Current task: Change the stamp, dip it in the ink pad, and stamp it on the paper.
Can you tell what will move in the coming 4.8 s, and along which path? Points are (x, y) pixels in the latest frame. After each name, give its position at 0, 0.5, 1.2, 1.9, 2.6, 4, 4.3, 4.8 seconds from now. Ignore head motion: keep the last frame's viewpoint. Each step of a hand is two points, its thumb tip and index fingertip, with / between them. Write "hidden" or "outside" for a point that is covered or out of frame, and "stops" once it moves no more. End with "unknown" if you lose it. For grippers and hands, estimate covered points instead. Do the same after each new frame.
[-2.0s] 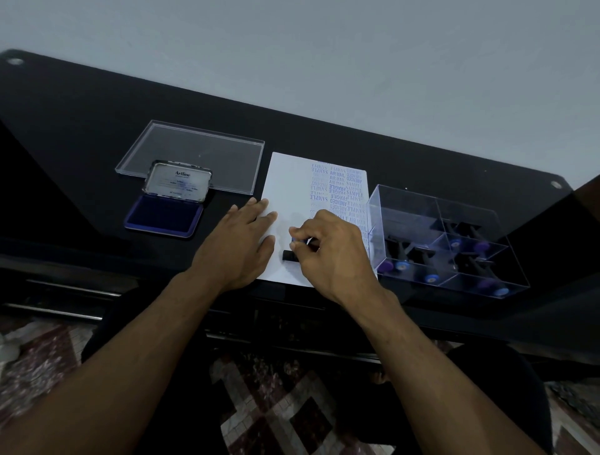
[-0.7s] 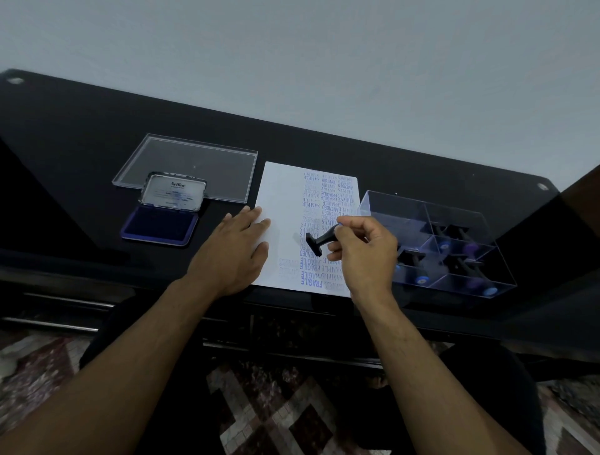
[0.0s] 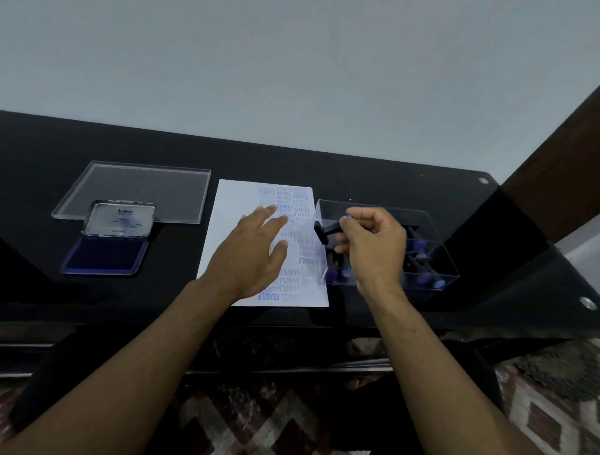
black rubber stamp with blue cap: (331, 230) (368, 216) hidden hidden hidden hidden (363, 237) (363, 237)
black rubber stamp with blue cap: (372, 272) (372, 272) (372, 272) (372, 272) (368, 273) (367, 246) (302, 232) (151, 238)
left hand: (285, 238)/(285, 212) (336, 222)/(335, 200) (341, 221)/(337, 200) (348, 240)/(348, 218) (349, 250)/(347, 230) (336, 248)/(332, 224) (274, 242)/(269, 215) (102, 269)/(95, 243)
right hand: (346, 220)/(347, 215) (373, 213)/(372, 206) (365, 226)/(359, 229) (369, 245)/(370, 246) (356, 259)/(366, 267) (367, 243)/(368, 237) (306, 227)/(304, 216) (155, 234)/(146, 229)

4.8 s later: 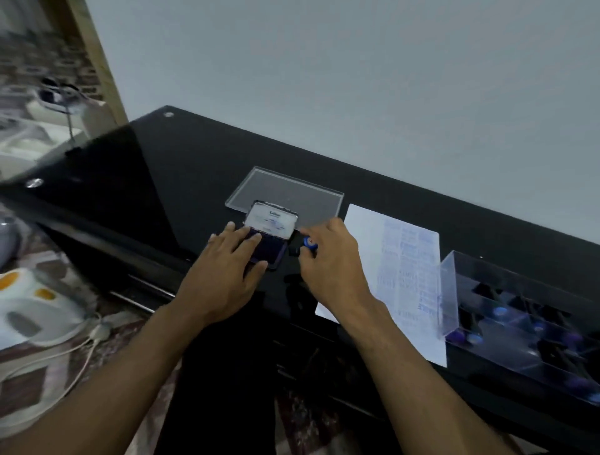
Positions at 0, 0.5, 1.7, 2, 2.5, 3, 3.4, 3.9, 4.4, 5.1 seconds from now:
black rubber stamp with blue cap: (304, 246) (261, 226) (257, 235) (257, 235) (256, 235) (256, 235) (264, 229) (353, 256) (376, 286) (371, 290)
left hand: (263, 261)/(255, 236) (233, 250)/(223, 225) (235, 254)/(224, 230) (235, 254)/(224, 230) (235, 254)/(224, 230) (235, 254)/(224, 230) (237, 250)/(226, 222) (328, 263)/(322, 228) (350, 279)/(350, 252) (350, 283)/(348, 257)
right hand: (309, 244)/(302, 237) (261, 220)/(259, 214) (255, 227)/(256, 225) (254, 228)/(254, 224) (254, 226)/(254, 221) (253, 228)/(254, 222) (263, 223)/(262, 212) (358, 252)/(352, 239) (385, 280)/(381, 268) (376, 284)/(374, 271)

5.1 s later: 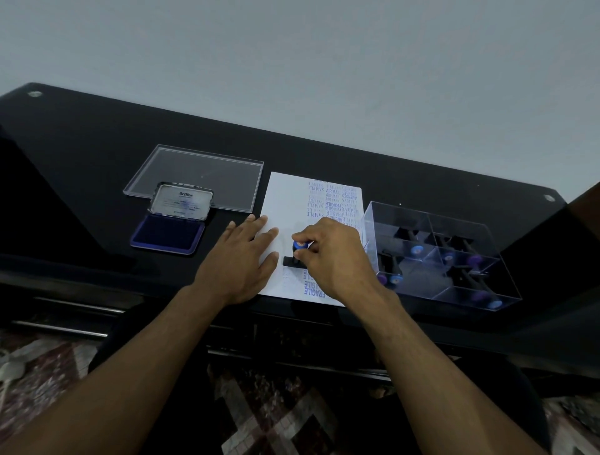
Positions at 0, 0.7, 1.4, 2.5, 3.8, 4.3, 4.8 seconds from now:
black rubber stamp with blue cap: (298, 255) (297, 256) (296, 255) (320, 240) (180, 209) (149, 216) (148, 220)
left hand: (275, 252)/(274, 227) (275, 252)/(273, 228) (275, 252)/(273, 227) (274, 251)/(273, 226) (137, 236)/(124, 209) (122, 241)/(113, 218) (120, 242)/(114, 221)
right hand: (298, 248)/(296, 235) (296, 248)/(293, 237) (296, 249)/(293, 240) (332, 233)/(334, 223) (181, 205)/(179, 191) (148, 210)/(144, 200) (152, 216)/(148, 213)

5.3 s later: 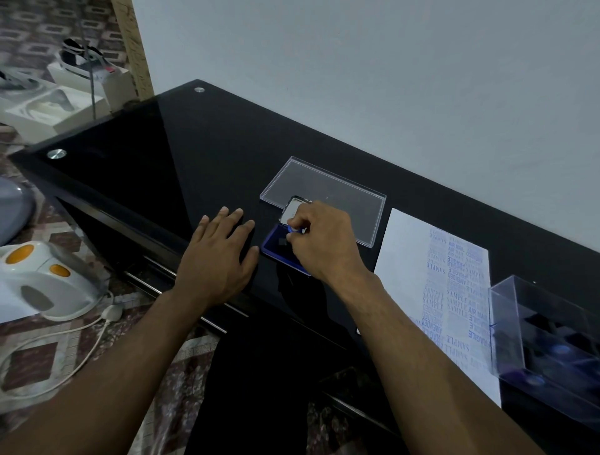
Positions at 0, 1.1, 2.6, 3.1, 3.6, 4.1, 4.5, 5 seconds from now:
black rubber stamp with blue cap: (289, 235) (343, 238) (425, 304) (423, 304) (424, 305) (424, 304) (424, 304) (457, 299)
left hand: (256, 246)/(248, 222) (288, 244)/(287, 213) (391, 286)/(391, 258) stops
right hand: (294, 232)/(291, 232) (344, 234)/(345, 217) (426, 295)/(428, 282) (423, 298)/(424, 286) (423, 298)/(426, 286) (422, 296)/(424, 286) (422, 294)/(424, 284) (472, 291)/(475, 282)

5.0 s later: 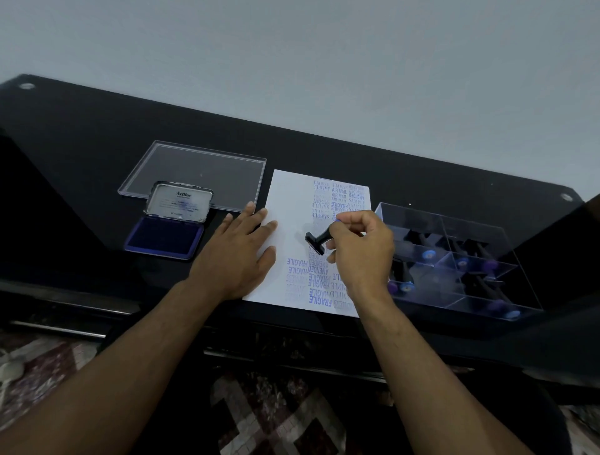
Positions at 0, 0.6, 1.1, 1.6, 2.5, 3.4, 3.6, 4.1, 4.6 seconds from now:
black rubber stamp with blue cap: (323, 238) (324, 239) (304, 228) (196, 209) (146, 222) (144, 225) (144, 224) (144, 223) (229, 224)
left hand: (271, 245)/(272, 218) (271, 245)/(273, 218) (256, 234)/(253, 202) (145, 233)/(137, 200) (115, 250)/(109, 226) (115, 249)/(111, 224) (113, 248)/(110, 223) (114, 249)/(109, 224) (186, 231)/(180, 202)
right hand: (334, 226)/(334, 218) (339, 228)/(338, 221) (315, 220)/(313, 206) (195, 205)/(196, 189) (143, 215)/(143, 207) (146, 215)/(140, 217) (144, 211)/(141, 206) (144, 211)/(141, 210) (230, 213)/(225, 201)

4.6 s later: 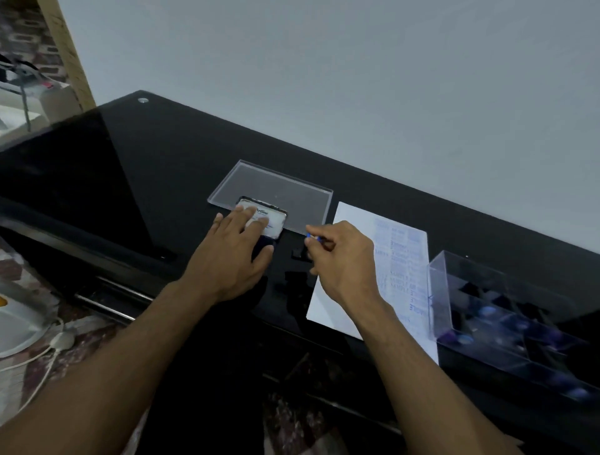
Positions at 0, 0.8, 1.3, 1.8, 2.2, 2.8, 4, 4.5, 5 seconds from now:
black rubber stamp with blue cap: (307, 247) (368, 273) (366, 276) (364, 278) (365, 279) (366, 279) (365, 280) (367, 278) (398, 280)
left hand: (269, 245)/(262, 218) (338, 267)/(339, 241) stops
right hand: (311, 237)/(308, 225) (371, 266)/(372, 249) (368, 270)/(370, 254) (366, 271)/(368, 254) (368, 268)/(368, 257) (368, 268)/(366, 262) (367, 264)/(365, 261) (371, 266)/(367, 258) (414, 272)/(413, 266)

